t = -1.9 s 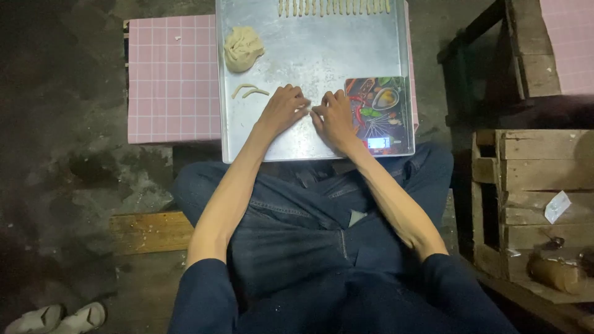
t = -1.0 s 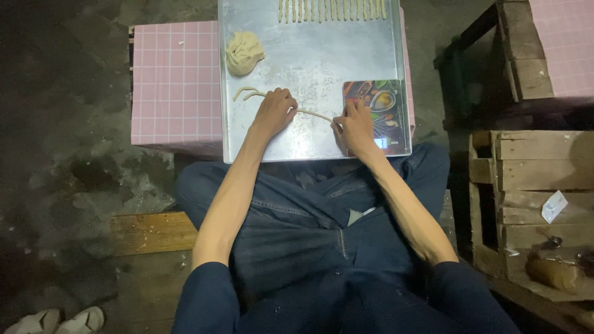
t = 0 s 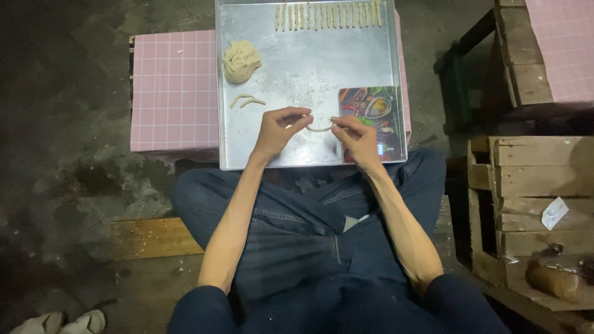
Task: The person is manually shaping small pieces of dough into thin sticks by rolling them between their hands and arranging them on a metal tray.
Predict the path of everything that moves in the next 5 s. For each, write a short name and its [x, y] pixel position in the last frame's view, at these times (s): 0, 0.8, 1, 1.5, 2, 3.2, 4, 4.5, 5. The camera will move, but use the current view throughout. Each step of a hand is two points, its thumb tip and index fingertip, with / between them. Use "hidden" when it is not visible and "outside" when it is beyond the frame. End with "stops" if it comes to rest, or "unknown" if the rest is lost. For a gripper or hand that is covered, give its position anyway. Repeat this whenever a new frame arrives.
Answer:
left hand: [313, 120]/[312, 110] [324, 130]/[325, 123] [327, 131]/[328, 125] [327, 134]/[325, 128] [324, 129]/[326, 121] [326, 126]/[328, 123] [324, 125]/[325, 119] stops

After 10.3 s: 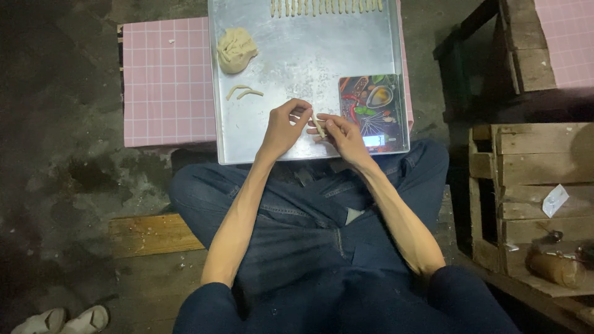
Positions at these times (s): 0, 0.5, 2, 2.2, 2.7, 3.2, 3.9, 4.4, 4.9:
thin dough strand: [317, 125] [293, 101] hidden [264, 4] [264, 4] [264, 3] [269, 7] stops
thin dough strand: [250, 91] [250, 91] [250, 91] [250, 91] [250, 91] [250, 91] [250, 91] [250, 91] [280, 95]
left hand: [312, 110]/[312, 107] [293, 90]/[293, 88] unknown
right hand: [326, 120]/[315, 114] [316, 132]/[311, 122] [337, 124]/[329, 121] [338, 122]/[329, 120] [337, 122]/[329, 121] [335, 125]/[327, 124] [329, 129]/[322, 127] [258, 96]/[263, 91] [279, 96]/[282, 94]

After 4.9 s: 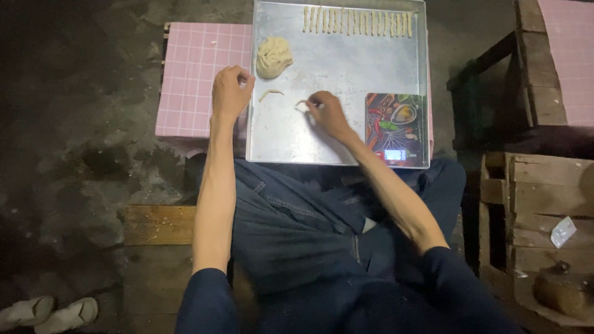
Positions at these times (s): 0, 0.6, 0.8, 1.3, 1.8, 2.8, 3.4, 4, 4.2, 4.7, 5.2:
thin dough strand: [305, 102] [401, 124] [401, 124] [401, 124] [400, 125] [330, 121] [329, 108] [341, 77] [339, 80] [324, 115] [325, 118]
left hand: [254, 78]/[249, 80] [264, 80]/[260, 85] [266, 83]/[262, 85] [272, 86]/[269, 84] [273, 87]/[268, 84] [284, 76]/[279, 78] [285, 76]/[282, 77] [287, 78]/[282, 78] [287, 78]/[282, 79] [286, 85]/[281, 87] [304, 108]/[302, 102]
right hand: [305, 102]/[308, 101] [423, 121]/[422, 112] [422, 123]/[421, 118] [414, 123]/[414, 117] [398, 126]/[401, 120] [330, 139]/[330, 127] [312, 132]/[328, 111] [325, 69]/[351, 54] [321, 75]/[347, 58] [319, 133]/[326, 121] [334, 121]/[333, 119]

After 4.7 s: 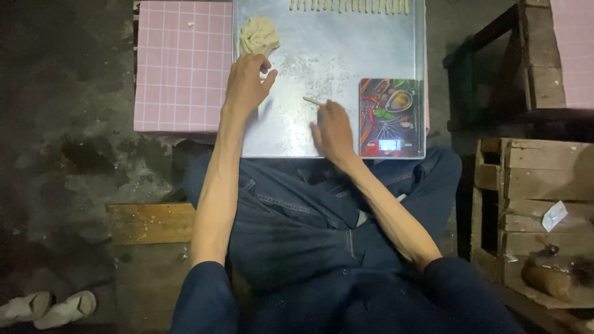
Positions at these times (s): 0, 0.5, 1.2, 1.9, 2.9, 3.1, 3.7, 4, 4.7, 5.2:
thin dough strand: [316, 102] [317, 105] [316, 100] [320, 102] [316, 102] [316, 90] [315, 99] [319, 112] [312, 78] [316, 109]
left hand: [274, 70]/[269, 73] [295, 95]/[293, 88] [315, 103]/[312, 103] [317, 101]/[314, 100] [304, 91]/[301, 88] [297, 81]/[295, 79] [291, 80]/[289, 78] [289, 80]/[288, 78] [289, 70]/[289, 70] [289, 74]/[287, 70]
right hand: [311, 122]/[319, 109] [328, 108]/[327, 106] [316, 104]/[318, 103] [321, 103]/[323, 104] [302, 118]/[316, 98] [296, 95]/[313, 74] [299, 114]/[314, 92] [309, 138]/[317, 113] [288, 71]/[303, 42] [299, 134]/[302, 110]

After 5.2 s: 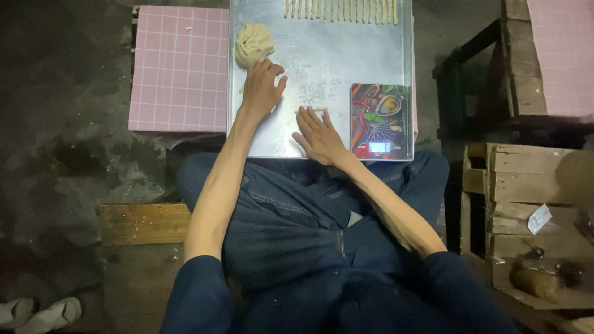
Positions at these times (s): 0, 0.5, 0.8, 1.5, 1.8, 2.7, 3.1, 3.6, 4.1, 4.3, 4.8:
thin dough strand: [311, 110] [307, 102] [309, 86] [311, 109] [312, 87] [315, 117] [311, 98] [312, 97] [317, 116] [313, 105] [308, 81]
right hand: [294, 134]/[297, 112] [280, 109]/[295, 84] [281, 87]/[294, 62] [301, 130]/[317, 107] [294, 86]/[312, 63] [311, 143]/[322, 123] [296, 101]/[310, 81] [299, 102]/[313, 76] [302, 140]/[308, 118] [293, 117]/[301, 92] [282, 75]/[295, 47]

